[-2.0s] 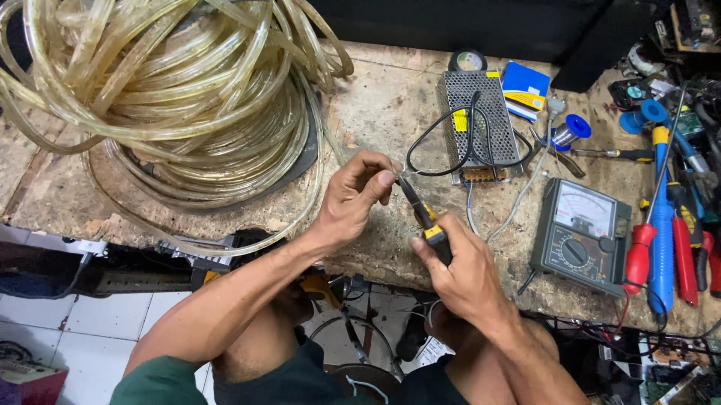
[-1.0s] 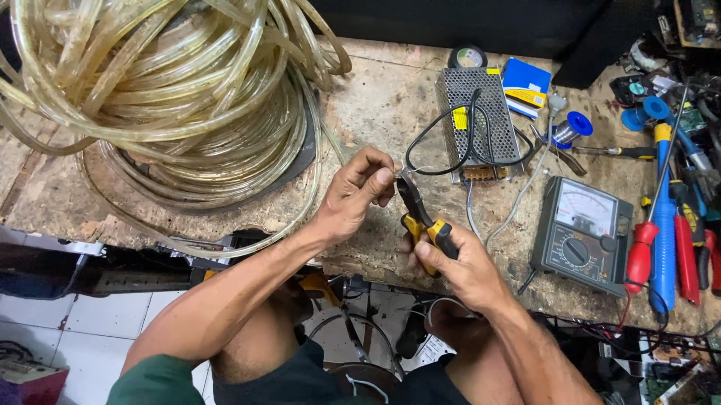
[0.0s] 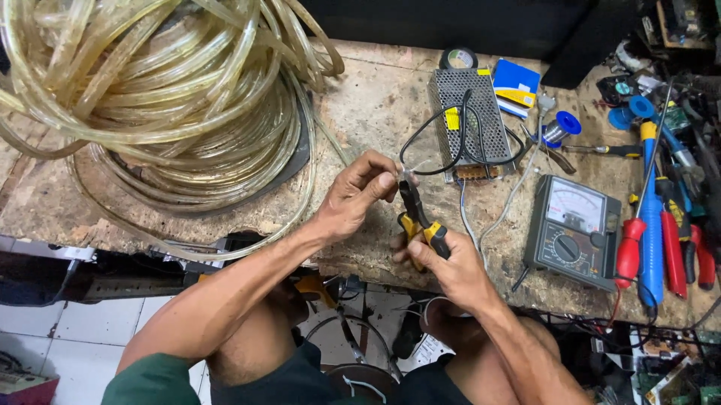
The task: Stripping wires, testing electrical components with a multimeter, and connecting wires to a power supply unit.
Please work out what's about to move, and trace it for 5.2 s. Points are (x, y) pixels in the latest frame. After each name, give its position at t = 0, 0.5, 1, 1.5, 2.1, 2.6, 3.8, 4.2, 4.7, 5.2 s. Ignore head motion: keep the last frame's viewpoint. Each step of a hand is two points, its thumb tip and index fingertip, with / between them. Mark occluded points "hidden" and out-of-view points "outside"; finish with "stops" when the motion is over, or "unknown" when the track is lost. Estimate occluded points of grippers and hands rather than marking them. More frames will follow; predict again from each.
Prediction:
yellow and black cutting pliers: (420, 227) (426, 224) (436, 225) (474, 217) (478, 219) (506, 237) stops
clear rope light with wire end: (397, 173) (400, 179) (407, 185) (405, 175) (394, 162) (392, 181) (400, 191) (402, 197) (400, 210) (402, 214)
left hand: (394, 172)/(399, 174) (399, 182)/(401, 186) (402, 185)/(404, 190) (411, 199)/(408, 197) (393, 183)/(405, 186) (392, 189)/(405, 184) (394, 192)/(397, 198) (393, 191)/(396, 199) (396, 208)/(390, 214) (393, 212)/(380, 219)
right hand: (394, 239)/(399, 255) (415, 245)/(418, 251) (426, 242)/(448, 260) (466, 241)/(491, 245) (466, 234)/(489, 225) (448, 208)/(453, 176) (472, 198)/(469, 202) (435, 206)/(433, 212) (436, 205)/(426, 190) (421, 210)/(425, 214)

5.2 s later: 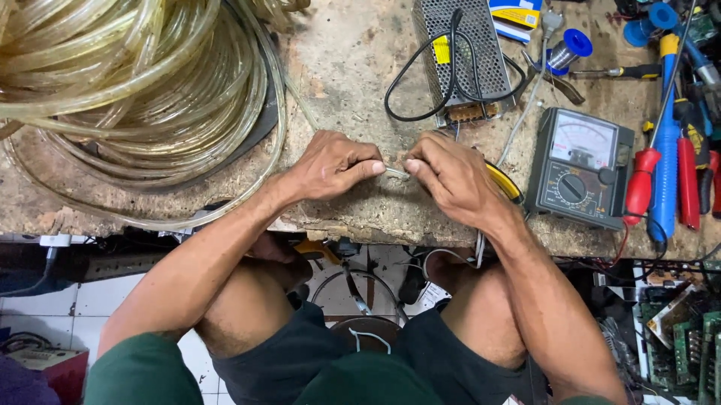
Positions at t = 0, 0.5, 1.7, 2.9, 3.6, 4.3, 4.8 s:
clear rope light with wire end: (389, 170) (380, 161) (394, 149) (388, 140) (409, 155) (410, 155) (413, 159)
left hand: (379, 168)/(367, 177) (376, 159)/(367, 171) (390, 152)/(408, 148) (379, 141)/(392, 144) (399, 154)/(411, 158) (402, 153)/(412, 169) (404, 157)/(413, 176)
right hand: (408, 163)/(414, 167) (443, 141)/(437, 154) (421, 141)/(406, 177) (420, 120)/(420, 156) (425, 144)/(421, 149) (431, 141)/(422, 131) (438, 138)/(427, 139)

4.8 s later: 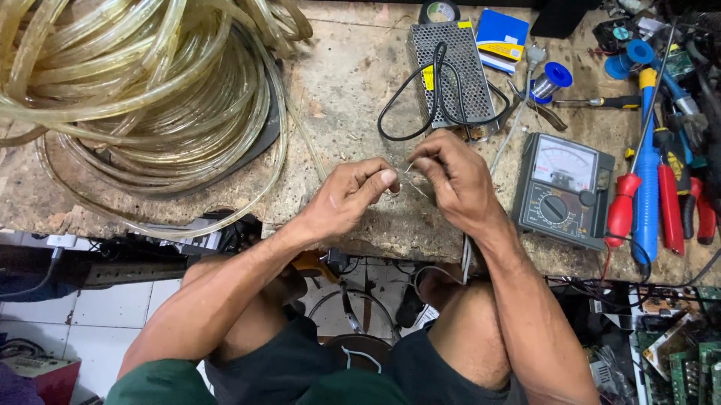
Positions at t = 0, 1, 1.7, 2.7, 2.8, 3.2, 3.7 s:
clear rope light with wire end: (399, 174) (401, 169) (394, 163) (378, 172) (380, 171) stops
left hand: (390, 172)/(399, 190) (390, 165)/(400, 179) (381, 157)/(393, 173) (365, 171)/(385, 171) (367, 172)/(386, 172) (366, 175)/(384, 173) (374, 182)/(389, 177)
right hand: (422, 156)/(412, 156) (417, 168)/(410, 182) (407, 168)/(410, 159) (552, 284)/(590, 282) (550, 278)/(572, 278) (592, 305)/(600, 312) (588, 302)/(603, 294)

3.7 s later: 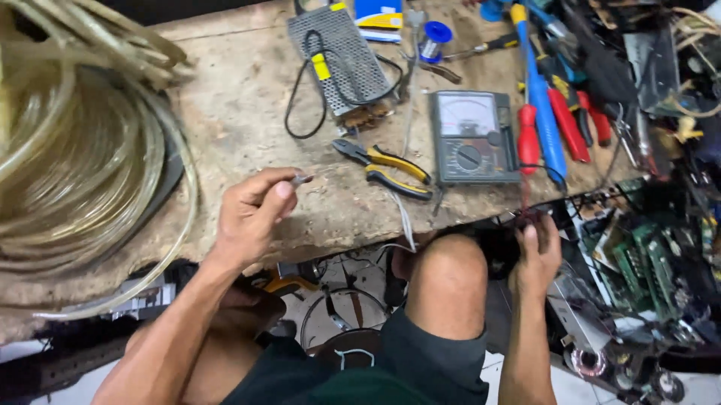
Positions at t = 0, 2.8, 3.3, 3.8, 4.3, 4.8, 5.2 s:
red multimeter probe: hidden (539, 323) (520, 352) (653, 377) (473, 380) (427, 393) (484, 363)
black multimeter probe: hidden hidden hidden (527, 394) (454, 371) (452, 364) (451, 358)
left hand: (288, 189)/(304, 180) (299, 194)/(314, 178) (300, 196)/(316, 181) (300, 192)/(315, 176) (301, 194)/(316, 178) (298, 192)/(315, 175) (290, 184)/(307, 164)
right hand: (530, 230)/(541, 219) (545, 329)/(527, 322) (527, 358)/(506, 341) (655, 382)/(638, 365) (467, 373)/(455, 349) (408, 402)/(398, 404) (475, 366)/(455, 371)

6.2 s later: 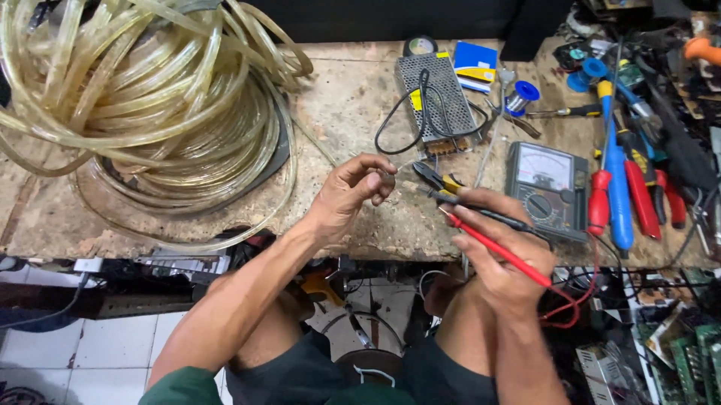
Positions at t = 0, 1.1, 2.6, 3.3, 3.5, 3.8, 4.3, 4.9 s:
clear rope light with wire end: (385, 172) (391, 175) (401, 191) stops
red multimeter probe: (498, 249) (399, 275) (462, 212) (465, 214) (469, 217) (463, 215) (469, 217) (458, 231)
black multimeter probe: (482, 211) (410, 237) (417, 242) stops
left hand: (380, 178)/(392, 170) (386, 170)/(393, 169) (395, 186)/(395, 188) stops
right hand: (453, 236)/(461, 212) (378, 237)/(382, 222) (439, 203)/(435, 194) (444, 204)/(437, 193) (446, 209)/(443, 195) (440, 205)/(435, 192) (446, 207)/(444, 196) (427, 218)/(431, 206)

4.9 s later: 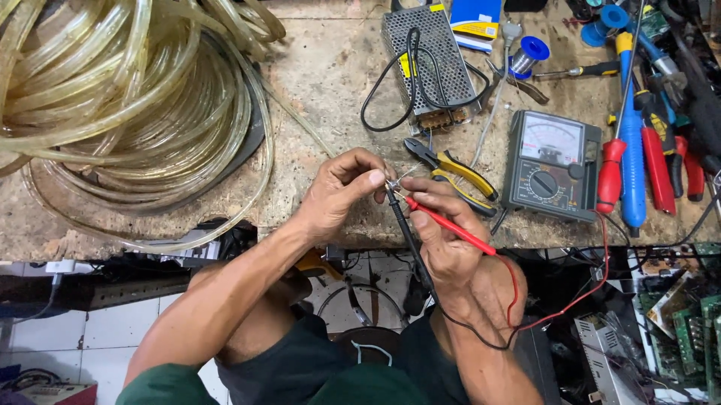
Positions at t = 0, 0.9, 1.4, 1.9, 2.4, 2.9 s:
red multimeter probe: (451, 226) (463, 227) (456, 224) (465, 227) (480, 229) (450, 231)
right hand: (415, 212)/(419, 198) (429, 210)/(426, 199) (417, 207)/(416, 196) (436, 210)/(433, 193) (449, 208)/(442, 189) (430, 223)/(432, 205)

